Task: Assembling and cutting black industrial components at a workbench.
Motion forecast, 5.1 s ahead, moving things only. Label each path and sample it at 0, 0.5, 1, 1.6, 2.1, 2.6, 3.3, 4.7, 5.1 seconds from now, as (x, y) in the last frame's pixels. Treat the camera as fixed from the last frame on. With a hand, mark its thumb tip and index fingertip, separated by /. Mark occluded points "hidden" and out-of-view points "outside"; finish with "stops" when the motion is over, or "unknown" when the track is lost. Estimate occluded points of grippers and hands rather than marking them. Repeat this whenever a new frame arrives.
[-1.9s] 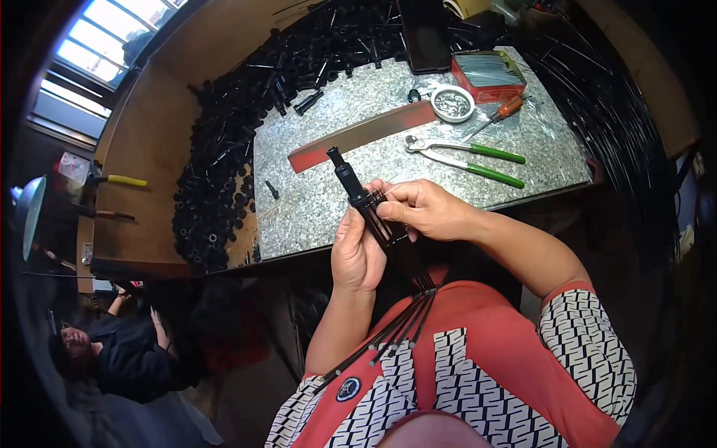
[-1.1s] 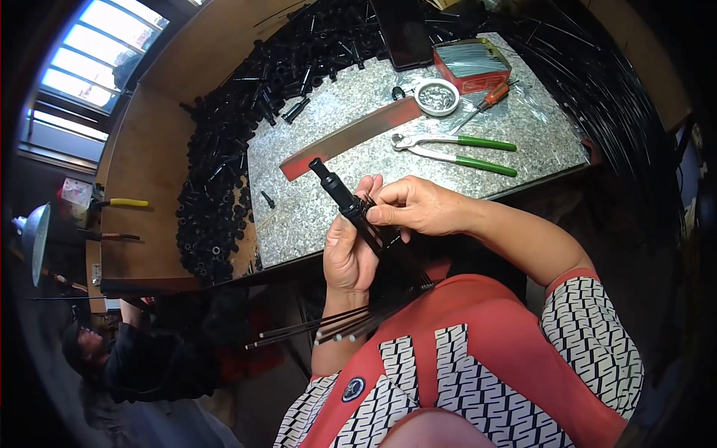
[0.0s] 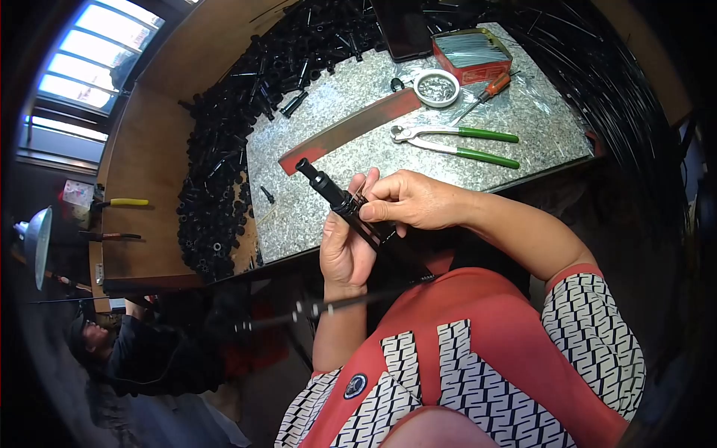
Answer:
black umbrella rib assembly with plastic runner: (364, 224) (345, 220) (308, 227) (296, 224) (292, 229) (296, 240) (279, 237) (275, 248) (278, 250)
left hand: (341, 210)/(360, 178) (319, 206)/(339, 174) (281, 245)/(295, 209) (307, 227)/(296, 214) (300, 231)/(288, 219) (298, 255)/(288, 224) (303, 228)/(273, 219) (304, 241)/(290, 237) (304, 240)/(290, 240)
right hand: (360, 212)/(380, 226) (343, 215)/(369, 223) (321, 224)/(328, 209) (324, 231)/(307, 204) (319, 238)/(325, 203) (319, 249)/(324, 214) (310, 241)/(316, 219) (316, 252)/(322, 231) (315, 254)/(321, 239)

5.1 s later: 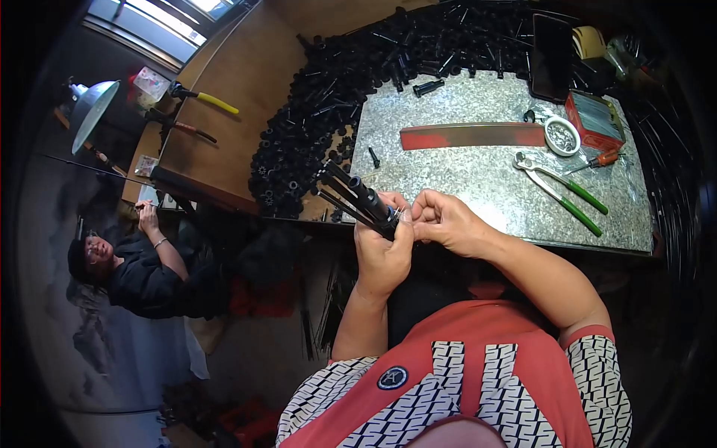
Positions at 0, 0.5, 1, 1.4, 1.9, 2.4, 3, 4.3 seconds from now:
black umbrella rib assembly with plastic runner: (375, 211) (399, 195) (418, 194) (417, 201) (429, 202) (424, 204) (425, 202) (407, 227)
green-handled end-cutting pincers: (559, 188) (559, 188) (559, 188) (555, 183) (557, 183) (559, 183) (557, 180) (505, 204)
left hand: (411, 213)/(399, 207) (423, 206)/(409, 193) (440, 204)/(437, 216) (441, 204)/(431, 224) (456, 210)/(444, 208) (448, 204)/(441, 221) (452, 208)/(445, 215) (449, 266)/(429, 193)
right hand: (407, 230)/(415, 219) (439, 227)/(447, 213) (527, 196)/(530, 190) (570, 188)/(572, 186) (578, 196)/(581, 192) (585, 192)/(589, 188) (581, 208)/(589, 202) (533, 202)/(540, 185)

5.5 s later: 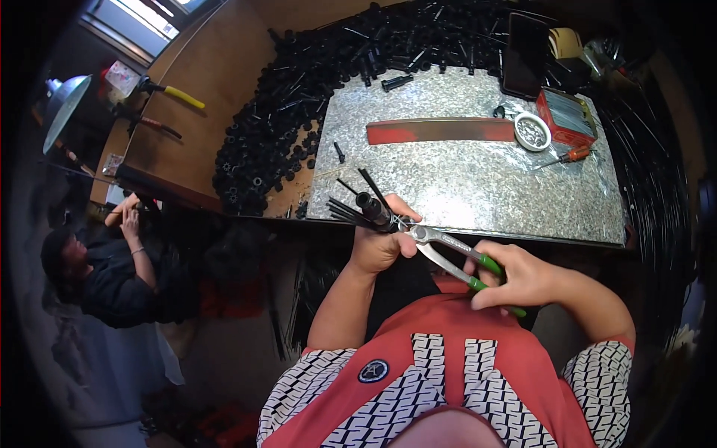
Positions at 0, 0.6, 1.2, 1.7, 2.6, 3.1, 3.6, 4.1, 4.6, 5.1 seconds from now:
black umbrella rib assembly with plastic runner: (378, 214) (379, 211) (388, 215) (398, 221) (406, 222) (391, 220) (372, 224) (388, 221) (391, 212) (401, 257)
green-handled end-cutting pincers: (459, 260) (467, 247) (475, 231) (475, 240) (491, 240) (475, 247) (488, 223) (491, 214) (492, 221) (487, 292)
left hand: (415, 259)/(415, 217) (424, 249)/(417, 217) (427, 256)/(423, 216) (434, 264)/(419, 201) (438, 271)/(422, 214) (390, 250)/(406, 217) (387, 259)/(394, 229) (425, 256)/(406, 223) (431, 251)/(409, 223) (426, 299)/(439, 244)
right hand: (475, 294)/(480, 271) (486, 273)/(490, 239) (493, 253)/(496, 218) (495, 261)/(496, 235) (511, 265)/(519, 210) (494, 273)/(497, 234) (511, 244)/(533, 228) (521, 210)/(532, 198) (530, 222)/(542, 219) (517, 333)/(505, 317)

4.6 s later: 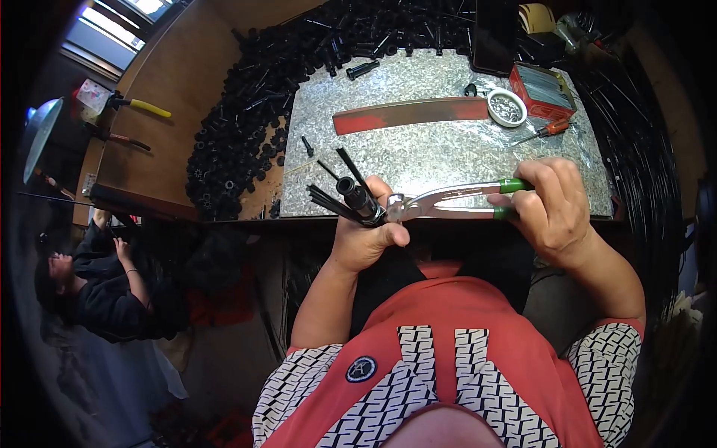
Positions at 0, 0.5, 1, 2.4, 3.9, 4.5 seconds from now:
black umbrella rib assembly with plastic runner: (361, 203) (376, 248) (369, 227) (377, 206) (413, 201) (409, 194)
green-handled end-cutting pincers: (468, 202) (472, 276) (462, 263) (460, 231) (497, 89) (482, 89)
left hand: (406, 239)/(382, 212) (406, 290)/(415, 231) (393, 277)/(413, 219) (415, 244)/(413, 210) (447, 231)/(421, 187) (449, 231)/(420, 182)
right hand: (510, 199)/(522, 195) (507, 316)/(493, 300) (495, 276)/(497, 292) (486, 255)/(468, 229) (519, 109)/(520, 101) (507, 97)/(509, 94)

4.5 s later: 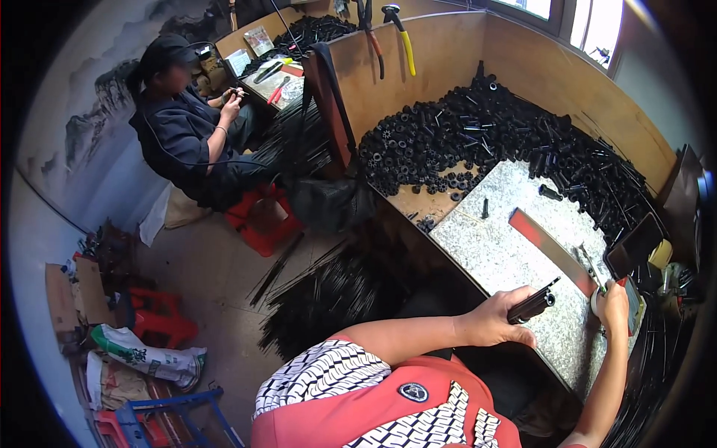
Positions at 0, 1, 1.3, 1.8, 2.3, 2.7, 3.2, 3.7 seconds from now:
black umbrella rib assembly with plastic runner: (531, 306) (532, 306) (532, 307) (534, 310) (531, 309) (522, 311) (483, 284) (479, 280)
green-handled end-cutting pincers: (596, 274) (566, 323) (559, 325) (568, 325) (569, 323) (557, 334) (537, 286) (519, 336)
left hand: (535, 347)/(539, 304) (536, 346)/(545, 304) (536, 346)/(543, 304) (537, 351)/(547, 306) (533, 350)/(543, 305) (522, 357)/(540, 309) (487, 330)/(516, 281) (490, 326)/(508, 301)
right hand: (605, 293)/(607, 292) (535, 323)/(537, 322) (534, 326)/(535, 323) (537, 325)/(537, 322) (534, 321)/(533, 324) (526, 327)/(528, 328) (507, 326)/(516, 289) (536, 362)/(543, 324)

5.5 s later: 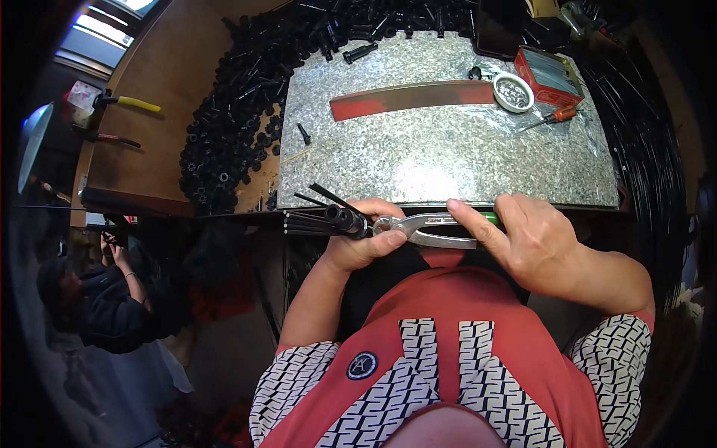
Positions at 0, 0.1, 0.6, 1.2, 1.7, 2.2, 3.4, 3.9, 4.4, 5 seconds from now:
black umbrella rib assembly with plastic runner: (345, 222) (342, 220) (340, 229) (336, 226) (263, 206) (378, 212) (438, 214) (453, 189) (440, 182) (449, 191)
green-handled end-cutting pincers: (448, 230) (446, 229) (442, 233) (436, 227) (470, 147) (482, 150) (482, 150) (482, 150) (482, 150) hidden
left hand: (403, 239)/(402, 223) (400, 234)/(400, 220) (394, 236)/(396, 226) (387, 247)/(393, 198) (227, 226)/(292, 165) (256, 201)/(317, 159) (418, 161)/(418, 150) (434, 127)/(413, 73) (414, 128)/(402, 81) (434, 136)/(426, 109)
right hand: (500, 235)/(457, 199) (495, 236)/(453, 199) (475, 244)/(445, 203) (481, 240)/(442, 196) (488, 175)/(484, 128) (455, 273)/(448, 202) (436, 261)/(448, 242) (443, 147)/(450, 157) (422, 147)/(447, 149) (442, 162)/(429, 153)

